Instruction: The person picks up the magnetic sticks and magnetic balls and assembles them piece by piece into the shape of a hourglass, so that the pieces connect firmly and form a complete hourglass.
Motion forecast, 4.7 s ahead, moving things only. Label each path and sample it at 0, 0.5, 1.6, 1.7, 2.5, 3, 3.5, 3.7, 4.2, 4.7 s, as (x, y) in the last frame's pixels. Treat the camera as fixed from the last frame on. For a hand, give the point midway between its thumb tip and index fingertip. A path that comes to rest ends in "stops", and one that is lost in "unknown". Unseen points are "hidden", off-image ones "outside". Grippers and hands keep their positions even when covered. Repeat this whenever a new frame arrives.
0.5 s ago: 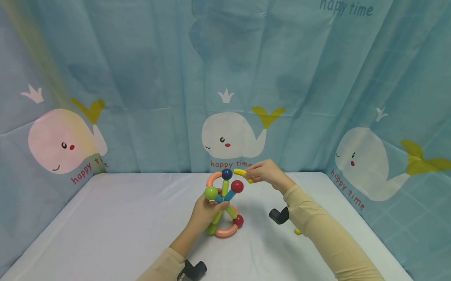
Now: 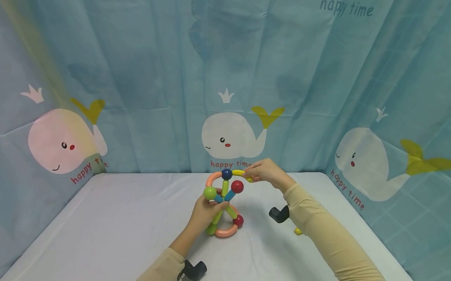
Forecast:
blue magnetic stick with red ball: (234, 190) (234, 191) (254, 189) stops
right hand: (239, 175) (239, 175) (238, 176) (237, 176) (240, 178) (241, 177) (240, 177) (238, 176) (250, 168) (264, 176)

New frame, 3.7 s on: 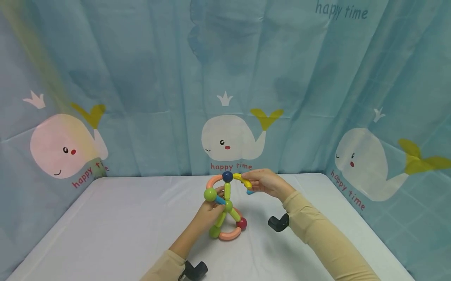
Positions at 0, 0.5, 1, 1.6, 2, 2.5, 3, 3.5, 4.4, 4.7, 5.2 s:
blue magnetic stick with red ball: (252, 191) (252, 191) (252, 191) (256, 187) (255, 187) (259, 191) (255, 194) (254, 197) (243, 198) (242, 195) (240, 194)
right hand: (237, 178) (250, 170) (264, 178) (260, 183) (258, 185) (260, 190) (259, 192) (258, 195) (247, 195) (246, 196) (243, 195)

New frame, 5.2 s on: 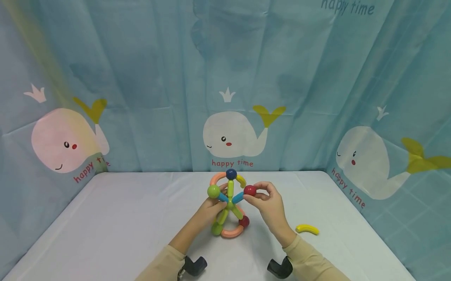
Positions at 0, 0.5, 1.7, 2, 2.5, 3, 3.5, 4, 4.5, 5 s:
left hand: (223, 194) (223, 194) (228, 194) (228, 194) (228, 194) (228, 194) (229, 198) stops
right hand: (245, 192) (235, 199) (237, 199) (238, 198) (237, 198) (242, 196) (237, 196) (237, 197) (237, 196) (244, 189)

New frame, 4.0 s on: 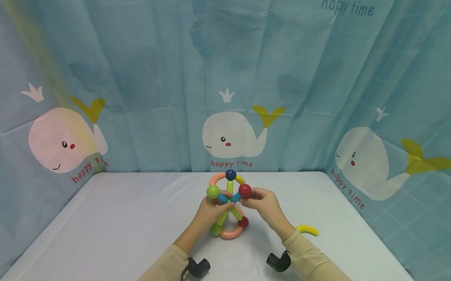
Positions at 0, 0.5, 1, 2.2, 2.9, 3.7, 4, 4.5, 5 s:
right hand: (237, 198) (236, 197) (244, 190) (240, 183) (240, 180) (240, 179) (240, 178) (244, 178) (291, 196)

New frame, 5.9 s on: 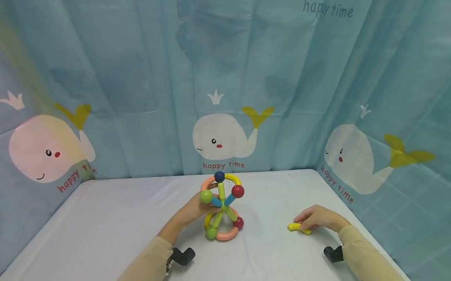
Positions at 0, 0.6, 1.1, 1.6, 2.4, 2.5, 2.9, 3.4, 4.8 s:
yellow curved magnetic stick: (234, 177) (230, 176) (226, 174) stops
yellow curved magnetic stick: (299, 226) (289, 224) (265, 211) (252, 204) (243, 197) (242, 197) (239, 196) (238, 195) (237, 192)
blue magnetic stick with red ball: (235, 194) (232, 193) (231, 190) (233, 187) (235, 185) stops
right hand: (295, 228) (283, 225) (259, 211) (245, 201) (238, 195) (236, 195) (232, 195) (232, 194) (244, 180)

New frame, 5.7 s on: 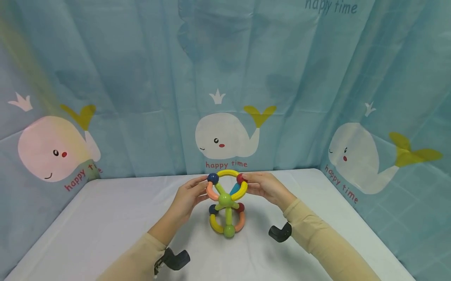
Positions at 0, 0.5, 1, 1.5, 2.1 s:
yellow curved magnetic stick: (240, 193) (242, 193) (242, 194) (243, 194) (231, 196)
left hand: (203, 180) (205, 179) (205, 179) (205, 213) (200, 213)
right hand: (237, 177) (240, 178) (241, 178) (242, 206) (231, 212)

